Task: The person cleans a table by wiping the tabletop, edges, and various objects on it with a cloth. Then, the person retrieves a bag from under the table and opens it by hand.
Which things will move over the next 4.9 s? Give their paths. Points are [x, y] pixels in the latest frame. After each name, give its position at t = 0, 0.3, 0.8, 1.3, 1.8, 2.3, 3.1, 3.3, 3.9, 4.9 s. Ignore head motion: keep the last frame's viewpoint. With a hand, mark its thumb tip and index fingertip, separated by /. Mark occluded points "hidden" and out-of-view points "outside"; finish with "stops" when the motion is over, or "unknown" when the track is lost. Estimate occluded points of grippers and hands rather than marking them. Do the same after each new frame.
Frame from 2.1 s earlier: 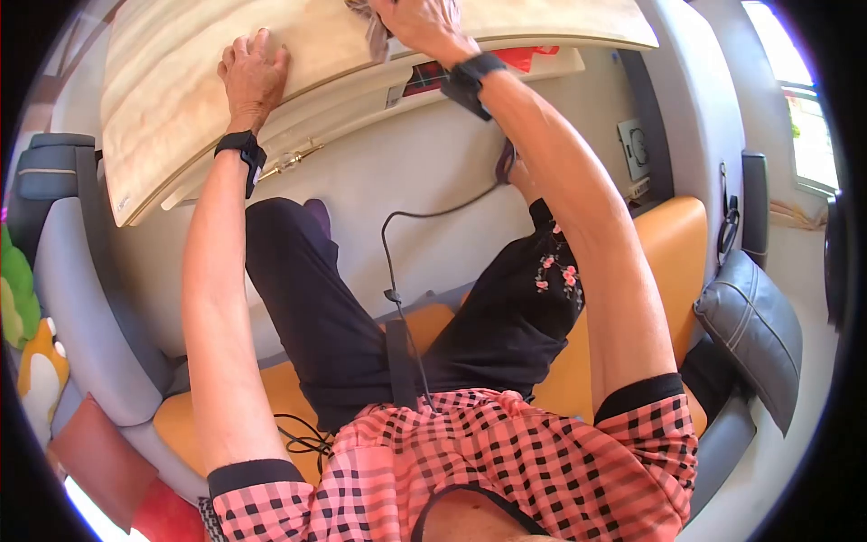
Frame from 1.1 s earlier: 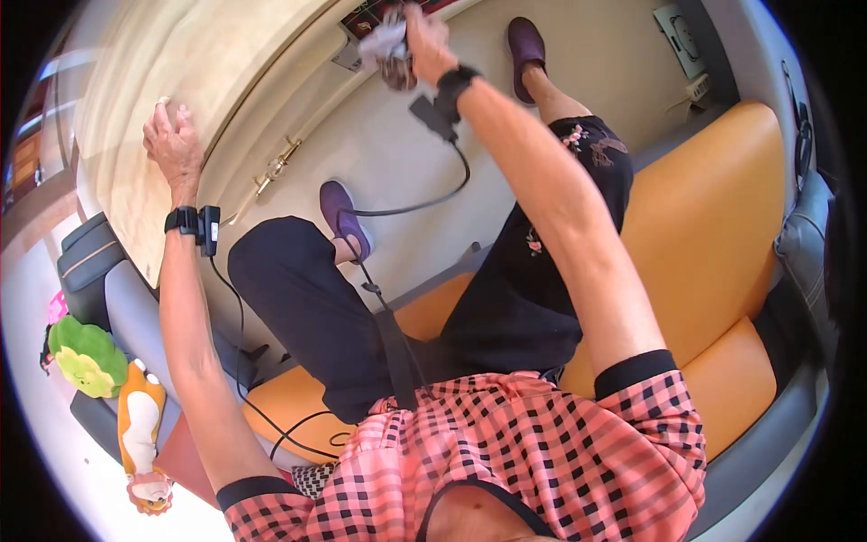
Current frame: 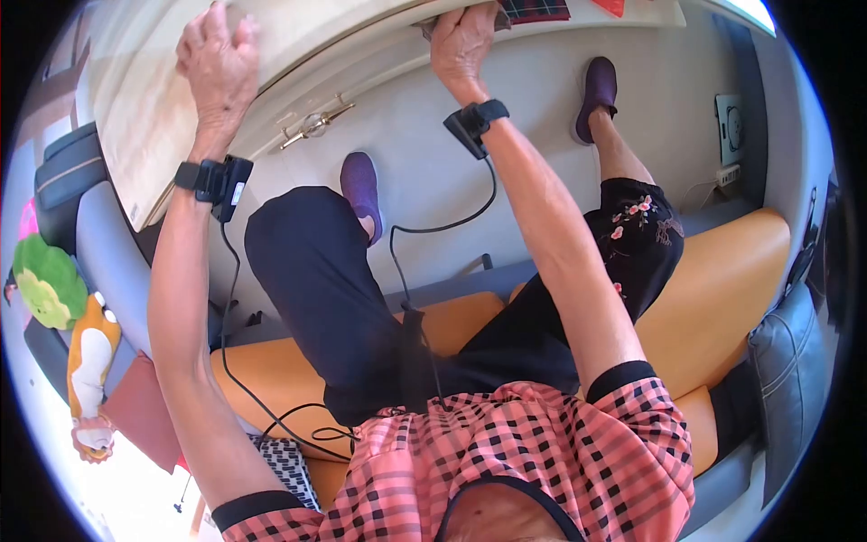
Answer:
grey striped cloth: [447, 23] [352, 70] [333, 98] [529, 52] [485, 19] [318, 120] [354, 5] [391, 149] [215, 26] outside
left hand: [246, 22]/outside [244, 23]/outside [252, 18]/outside [245, 21]/outside [247, 22]/[222, 0] [246, 20]/outside [243, 21]/outside [239, 23]/outside [218, 43]/[200, 21] [214, 46]/[206, 25]
right hand: [442, 1]/outside [299, 96]/[303, 65] [336, 74]/[333, 63] [582, 27]/[571, 30] outside [322, 99]/[313, 108] [347, 59]/[363, 14] [403, 153]/[412, 144] outside [543, 7]/[563, 9]

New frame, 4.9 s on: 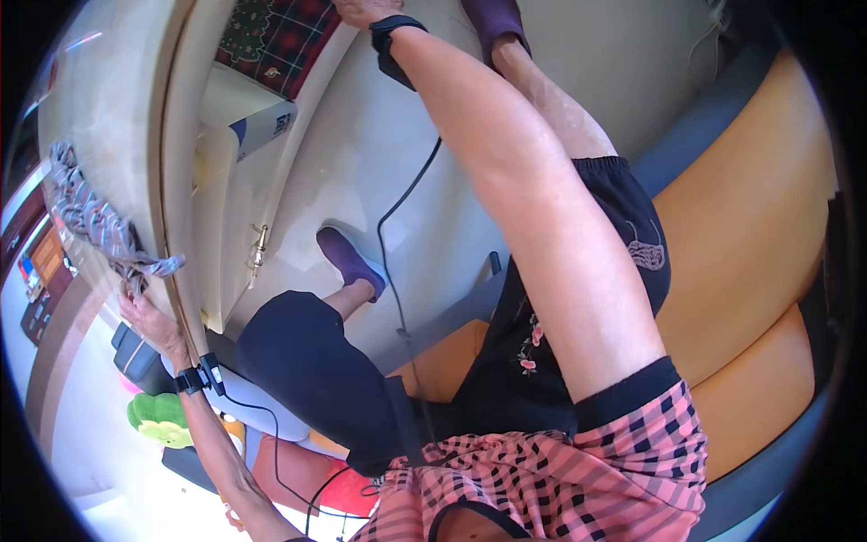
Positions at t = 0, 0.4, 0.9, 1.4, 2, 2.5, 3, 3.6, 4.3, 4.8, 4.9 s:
plaid Christmas gift bag with red handles: [275, 41] [287, 12] [286, 5] [242, 19] [235, 62] [237, 70] [244, 73] [244, 72] [241, 74] [257, 5] outside
right hand: outside outside outside [240, 49]/[246, 22] [223, 85]/[209, 67] [217, 96]/[205, 82] [210, 114]/[202, 96] [224, 117]/[210, 98] [236, 110]/[222, 90] [273, 55]/[271, 37] [292, 42]/[293, 32]

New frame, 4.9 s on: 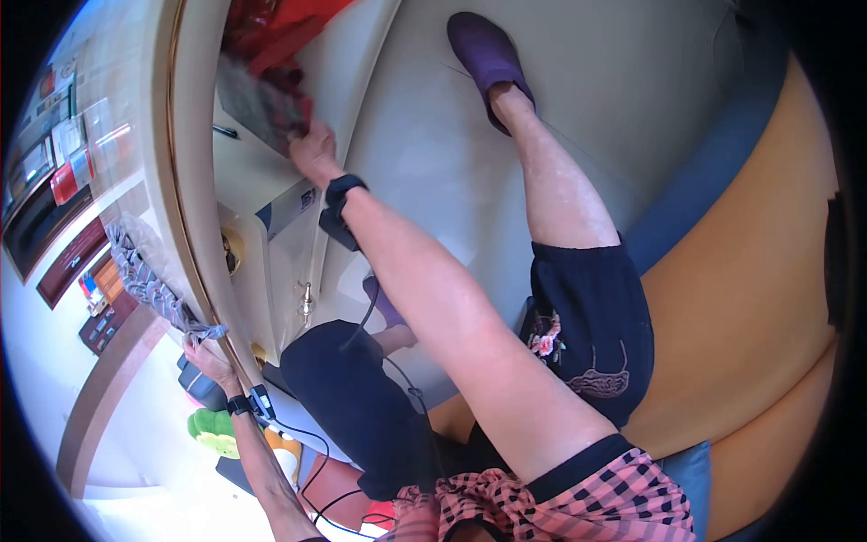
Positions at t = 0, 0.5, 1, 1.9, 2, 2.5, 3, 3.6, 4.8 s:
plaid Christmas gift bag with red handles: [264, 103] [297, 96] [280, 99] [304, 153] [305, 152] [306, 149] [298, 185] [302, 319] [343, 360]
left hand: [207, 338]/[195, 334] [208, 340]/[194, 335] [203, 338]/[191, 333] [195, 336]/[187, 330] [199, 335]/[188, 328] [196, 338]/[187, 330] [199, 332]/[186, 329] [241, 355]/[268, 299] [316, 364]/[323, 358]
right hand: [295, 132]/[295, 120] [321, 118]/[329, 117] [305, 131]/[314, 126] [319, 149]/[343, 152] [321, 148]/[343, 153] [311, 154]/[339, 148] [334, 242]/[329, 229] [386, 363]/[362, 350] [344, 394]/[363, 348]

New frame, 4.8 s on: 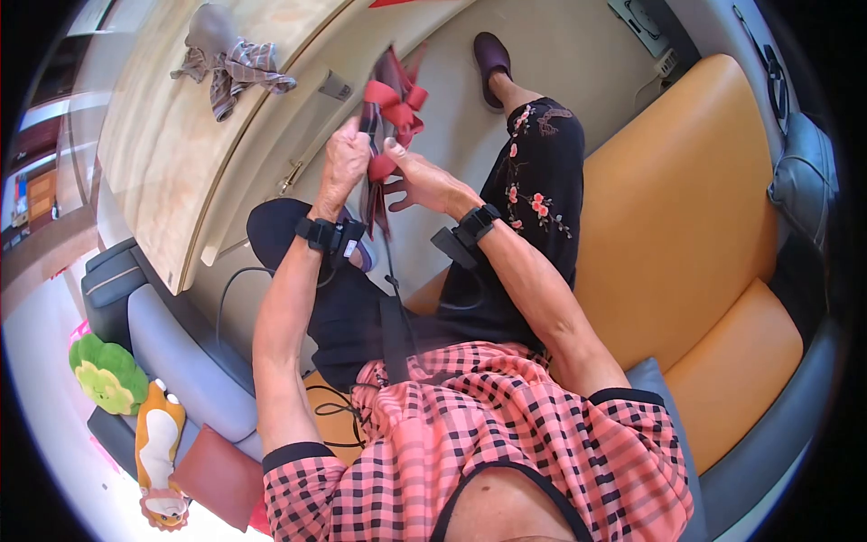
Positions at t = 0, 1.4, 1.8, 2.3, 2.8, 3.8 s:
left hand: [360, 132]/[363, 137] [322, 150]/[329, 148] [349, 141]/[351, 144] [333, 146]/[333, 151] stops
right hand: [390, 140]/[384, 158] [426, 126]/[423, 132] [398, 136]/[403, 136] [416, 147]/[422, 145] [415, 149]/[423, 148] [398, 147]/[401, 142]

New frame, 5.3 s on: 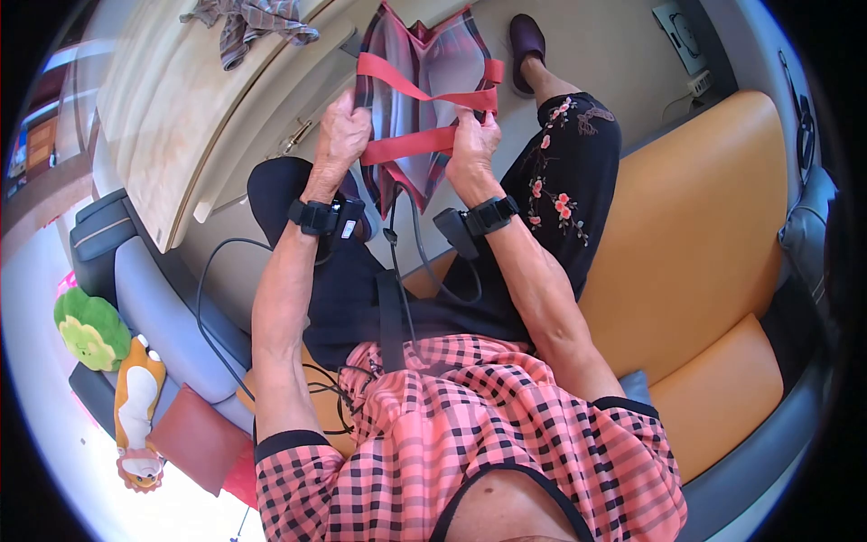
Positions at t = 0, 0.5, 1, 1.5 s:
plaid Christmas gift bag with red handles: [423, 102] [401, 101] [451, 94] [452, 93]
left hand: [357, 107]/[362, 88] [380, 100]/[388, 86] [416, 72]/[420, 73] [213, 63]/[205, 58]
right hand: [458, 100]/[467, 97] [385, 155]/[409, 122] [441, 126]/[449, 109] [446, 116]/[452, 98]

